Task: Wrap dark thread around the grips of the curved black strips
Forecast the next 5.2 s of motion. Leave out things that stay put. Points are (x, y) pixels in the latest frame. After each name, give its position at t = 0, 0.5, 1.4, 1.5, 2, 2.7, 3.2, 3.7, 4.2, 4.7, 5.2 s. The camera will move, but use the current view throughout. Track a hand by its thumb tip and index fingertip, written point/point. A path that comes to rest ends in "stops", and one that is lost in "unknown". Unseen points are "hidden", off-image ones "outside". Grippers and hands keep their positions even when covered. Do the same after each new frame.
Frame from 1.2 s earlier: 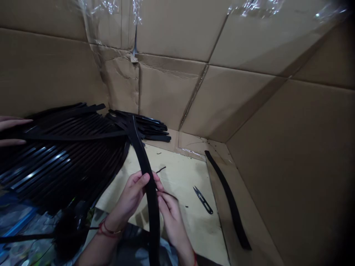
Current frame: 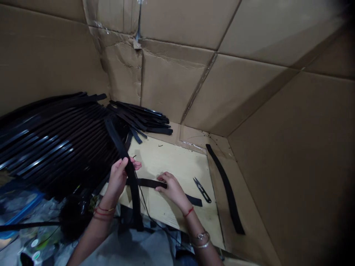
curved black strip: (130, 168) (97, 179) (67, 190) (73, 187) (144, 182) (155, 175) (157, 182) (157, 182) (156, 181) (152, 177) (160, 201)
curved black strip: (154, 184) (148, 156) (69, 126) hidden hidden hidden hidden hidden hidden hidden hidden
dark thread: (144, 202) (132, 210) (100, 212) (102, 210) (152, 205) (179, 199) (185, 206) (179, 207) (179, 206) (173, 196) (195, 205)
left hand: (129, 156)/(134, 160) (94, 168)/(104, 170) (61, 179)/(80, 181) (67, 176)/(85, 178) (146, 172)/(153, 179) (160, 171)/(163, 177) (163, 173)/(165, 181) (163, 172)/(164, 184) (160, 171)/(161, 186) (154, 170)/(154, 193) (156, 198)/(163, 211)
right hand: (157, 188)/(157, 181) (154, 157)/(149, 156) (88, 122)/(78, 121) (86, 125)/(80, 122) (160, 175)/(150, 175) (192, 171)/(187, 174) (174, 172)/(167, 173) (166, 173)/(163, 174) (166, 169)/(162, 171) (162, 174)/(165, 177) (175, 169)/(179, 172)

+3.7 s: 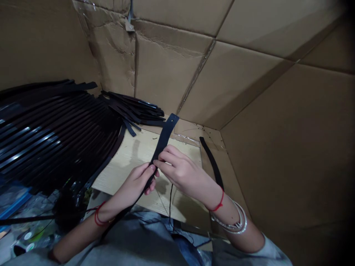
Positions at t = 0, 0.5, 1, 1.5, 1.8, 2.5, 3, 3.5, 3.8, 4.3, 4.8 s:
curved black strip: (150, 174) (149, 173) (144, 169) (152, 191) (144, 174) (146, 173) (139, 156) (132, 130) (131, 130) (130, 158) (143, 186)
dark thread: (171, 197) (170, 196) (165, 187) (186, 195) (165, 200) (158, 199) (154, 184) (152, 170) (153, 169) (167, 210) (164, 210)
left hand: (156, 164)/(157, 175) (153, 162)/(154, 177) (146, 162)/(146, 184) (148, 189)/(154, 201) (143, 173)/(147, 178) (145, 170)/(144, 170) (141, 151)/(139, 152) (137, 120)/(138, 125) (139, 117)/(140, 123) (136, 153)/(138, 167) (141, 184)/(152, 188)
right hand: (159, 165)/(156, 165) (158, 161)/(155, 162) (154, 165)/(157, 168) (167, 160)/(171, 163) (160, 187)/(155, 179) (153, 173)/(148, 182) (144, 154)/(146, 155) (139, 121)/(139, 125) (139, 116)/(138, 122) (150, 155)/(153, 150) (147, 182)/(151, 176)

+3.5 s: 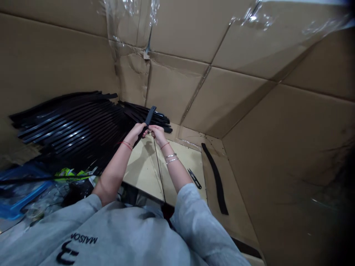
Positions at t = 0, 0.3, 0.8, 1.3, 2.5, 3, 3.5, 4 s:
curved black strip: (144, 129) (144, 128) (147, 139) (155, 159) (148, 154) (144, 154) (151, 155) (154, 157)
dark thread: (158, 166) (159, 164) (171, 173) (169, 171) (149, 174) (155, 178) (159, 176) (161, 175)
left hand: (148, 122)/(149, 126) (151, 119)/(152, 124) (151, 136)/(152, 146) (153, 156)/(161, 161) (150, 153)/(151, 153) (148, 155)/(146, 153) (152, 153)/(151, 154) (154, 151)/(156, 154)
right hand: (150, 123)/(149, 126) (150, 118)/(149, 123) (162, 135)/(163, 135) (159, 152)/(161, 152) (151, 164)/(150, 162) (150, 154)/(149, 165) (156, 155)/(152, 160) (158, 151)/(153, 156)

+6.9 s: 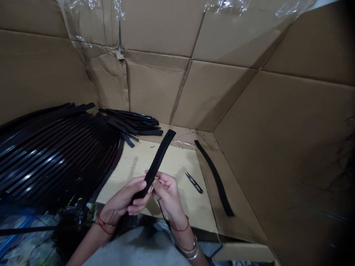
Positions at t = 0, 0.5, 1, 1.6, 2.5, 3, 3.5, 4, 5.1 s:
curved black strip: (148, 181) (148, 174) (147, 175) (148, 174) (152, 175) (153, 176) (153, 173) (156, 180) (155, 174)
dark thread: (161, 208) (153, 175) (154, 176) (151, 174) (155, 175) (159, 192) (157, 175) (167, 204) (158, 181)
left hand: (147, 181)/(148, 190) (149, 176)/(150, 179) (146, 171)/(148, 178) (148, 172)/(150, 185) (151, 179)/(153, 181) (151, 173)/(152, 189) (153, 172)/(155, 185) (153, 174)/(152, 199) (151, 171)/(154, 183)
right hand: (152, 179)/(147, 173) (152, 172)/(150, 175) (152, 176)/(148, 173) (149, 171)/(149, 170) (155, 174)/(151, 174) (154, 177)/(148, 170) (155, 172)/(152, 173) (157, 181)/(151, 177) (156, 177)/(153, 171)

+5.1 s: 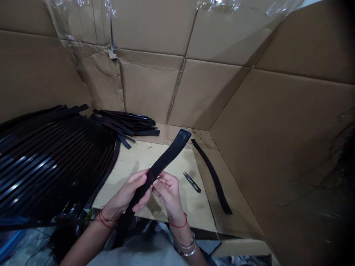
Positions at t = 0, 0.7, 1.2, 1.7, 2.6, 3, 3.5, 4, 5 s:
dark thread: (154, 184) (153, 177) (156, 178) (156, 177) (155, 182) (155, 175) (155, 176) (156, 175) (159, 180)
left hand: (148, 174)/(150, 185) (145, 174)/(150, 191) (148, 175)/(154, 197) (152, 177)/(151, 189) (154, 186)/(151, 184) (150, 182)/(151, 183) (148, 175)/(147, 183) (155, 178)/(155, 182) (154, 181)/(156, 199)
right hand: (152, 179)/(149, 173) (153, 176)/(151, 177) (158, 176)/(154, 182) (158, 175)/(156, 179) (153, 179)/(152, 172) (153, 177)/(154, 172) (155, 177)/(152, 176) (152, 176)/(153, 168) (159, 182)/(153, 182)

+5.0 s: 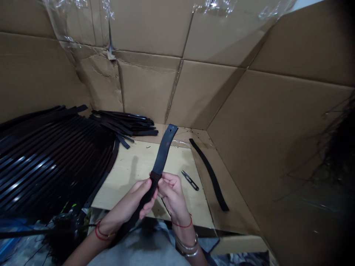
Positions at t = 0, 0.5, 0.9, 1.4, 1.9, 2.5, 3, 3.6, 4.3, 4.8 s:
curved black strip: (155, 178) (150, 175) (155, 177) (150, 174) (152, 174) (150, 171) (153, 180) (153, 172) (154, 174) (155, 178)
dark thread: (158, 178) (155, 177) (156, 180) (153, 174) (157, 187) (153, 169) (155, 179) (156, 171) (156, 174) (156, 177)
left hand: (153, 179)/(155, 196) (152, 178)/(149, 191) (154, 182)/(156, 189) (148, 176)/(149, 180) (148, 172)/(155, 178) (147, 170)/(148, 188) (149, 170)/(149, 195) (151, 169)/(153, 188) (154, 182)/(154, 172) (152, 185)/(154, 185)
right hand: (157, 179)/(152, 180) (155, 177)/(153, 181) (155, 178)/(150, 175) (153, 174)/(151, 174) (153, 176)/(149, 170) (150, 172)/(147, 171) (156, 174)/(154, 180) (156, 171)/(153, 179) (154, 173)/(151, 172) (154, 177)/(147, 177)

